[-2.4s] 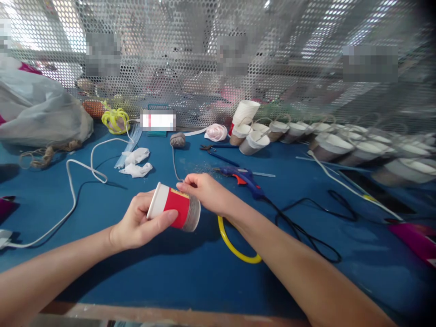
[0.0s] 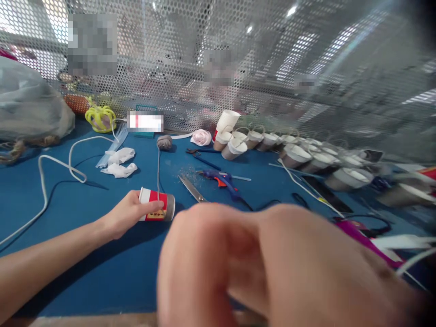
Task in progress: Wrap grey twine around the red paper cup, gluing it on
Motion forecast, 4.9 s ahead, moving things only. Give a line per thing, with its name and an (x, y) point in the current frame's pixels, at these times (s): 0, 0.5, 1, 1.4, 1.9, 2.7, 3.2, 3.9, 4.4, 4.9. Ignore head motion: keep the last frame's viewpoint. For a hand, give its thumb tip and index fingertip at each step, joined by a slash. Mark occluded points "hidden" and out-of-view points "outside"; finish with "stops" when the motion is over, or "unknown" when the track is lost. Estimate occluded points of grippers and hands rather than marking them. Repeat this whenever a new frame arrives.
blue hot glue gun: (223, 180) (223, 180) (220, 177) (218, 175) (207, 198) (206, 204) (207, 208) (206, 209) (205, 217) (203, 217)

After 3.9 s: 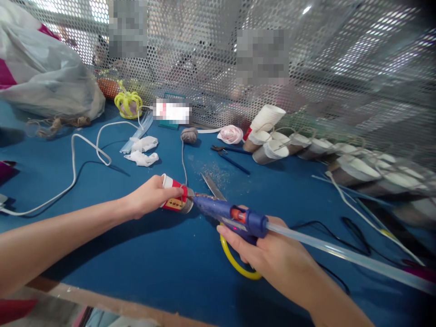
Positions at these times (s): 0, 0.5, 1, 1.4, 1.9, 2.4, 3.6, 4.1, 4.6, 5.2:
blue hot glue gun: (232, 217) (230, 226) (228, 225) (233, 223) (231, 224) (236, 215) (235, 218) (232, 223) (239, 218) (245, 213)
left hand: (188, 192)/(187, 198) (186, 191)/(183, 198) (186, 190)/(184, 197) (186, 192)/(183, 199) (185, 191)/(183, 199) (185, 198)/(184, 204) (186, 196)/(186, 202) (185, 193)/(185, 201) (187, 195)/(187, 202) (184, 204)/(189, 205)
right hand: (221, 225)/(221, 230) (221, 232)/(227, 239) (222, 229)/(225, 237) (225, 226)/(229, 238) (227, 228)/(227, 238) (232, 230)/(221, 227) (232, 233)/(222, 230) (227, 231)/(224, 234) (235, 234)/(221, 230) (229, 223)/(247, 247)

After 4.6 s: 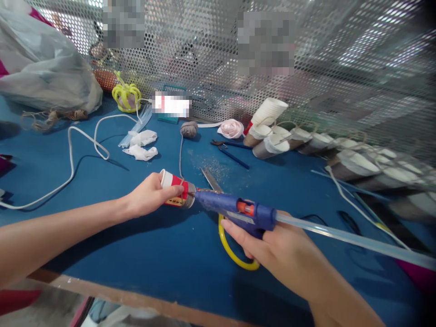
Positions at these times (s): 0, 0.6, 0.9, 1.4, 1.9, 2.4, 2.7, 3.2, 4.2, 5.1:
red paper cup: (177, 189) (178, 189) (178, 191) (178, 191) (179, 191) (179, 193) (180, 194) (176, 198) (182, 207) (183, 201)
blue hot glue gun: (238, 211) (244, 205) (244, 204) (242, 203) (254, 167) (244, 167) (248, 172) stops
grey twine: (181, 160) (181, 160) (181, 160) (181, 160) (181, 160) (181, 160) (184, 163) (209, 170) (204, 168) (194, 170)
left hand: (186, 189)/(186, 196) (184, 198)/(188, 199) (181, 202)/(181, 205) (180, 205)/(181, 208) (182, 204)/(177, 209) (182, 206)/(177, 212) (183, 209)/(176, 215) (186, 191)/(182, 196) (191, 205)/(187, 212) (185, 211)/(175, 223)
right hand: (233, 226)/(220, 223) (228, 216)/(245, 239) (229, 213)/(246, 236) (226, 213)/(251, 239) (243, 176)/(248, 181) (238, 164)/(233, 167) (182, 170)/(180, 177) (208, 157)/(211, 169) (202, 159)/(207, 171) (189, 172)/(196, 185)

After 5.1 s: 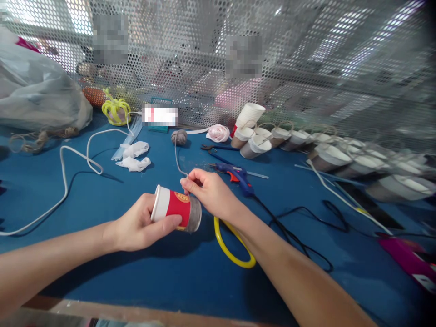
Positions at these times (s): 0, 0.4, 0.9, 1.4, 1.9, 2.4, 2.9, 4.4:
red paper cup: (176, 209) (175, 206) (161, 189) (162, 191) (163, 191) (161, 191) (161, 191) (172, 197)
grey twine: (186, 177) (185, 176) (175, 165) (174, 166) (174, 166) (174, 166) (175, 166) (171, 164)
left hand: (179, 218)/(171, 231) (178, 211)/(179, 218) (162, 174)/(168, 178) (163, 177)/(168, 182) (166, 178)/(168, 184) (161, 175)/(166, 180) (162, 176)/(167, 181) (180, 199)/(181, 199)
right hand: (181, 180)/(188, 191) (180, 179)/(188, 189) (178, 185)/(182, 187) (177, 196)/(178, 194) (178, 194)/(180, 196) (177, 193)/(177, 191) (177, 194)/(179, 193) (201, 186)/(196, 188)

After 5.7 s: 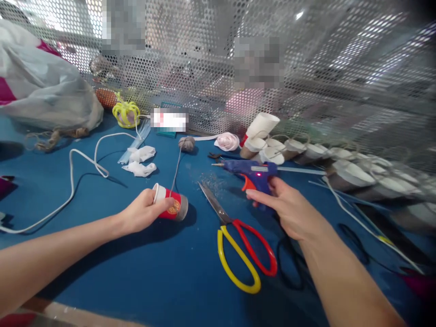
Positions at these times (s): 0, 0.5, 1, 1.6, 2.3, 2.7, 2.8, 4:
red paper cup: (170, 203) (171, 204) (172, 206) (172, 207) (172, 208) (172, 208) stops
blue hot glue gun: (252, 174) (233, 218) (229, 229) (228, 235) (230, 227) (232, 227) (233, 227) (224, 211)
left hand: (174, 200)/(164, 213) (175, 201)/(164, 213) (178, 203)/(172, 216) (178, 204)/(175, 218) (177, 205)/(173, 217) (175, 207)/(165, 220) (176, 207)/(166, 220) (176, 214)/(163, 223)
right hand: (245, 189)/(247, 187) (222, 229)/(220, 234) (219, 236)/(216, 240) (218, 239)/(227, 247) (225, 236)/(218, 236) unknown

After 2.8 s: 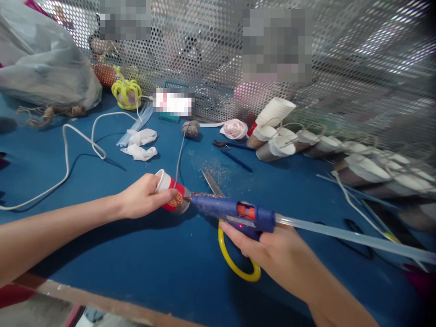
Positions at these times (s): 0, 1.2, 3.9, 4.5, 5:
blue hot glue gun: (237, 214) (230, 196) (243, 215) (260, 167) (233, 168)
right hand: (234, 227)/(216, 225) (217, 209)/(243, 238) (243, 228)/(219, 224) (247, 174)/(250, 181) (230, 167)/(228, 176)

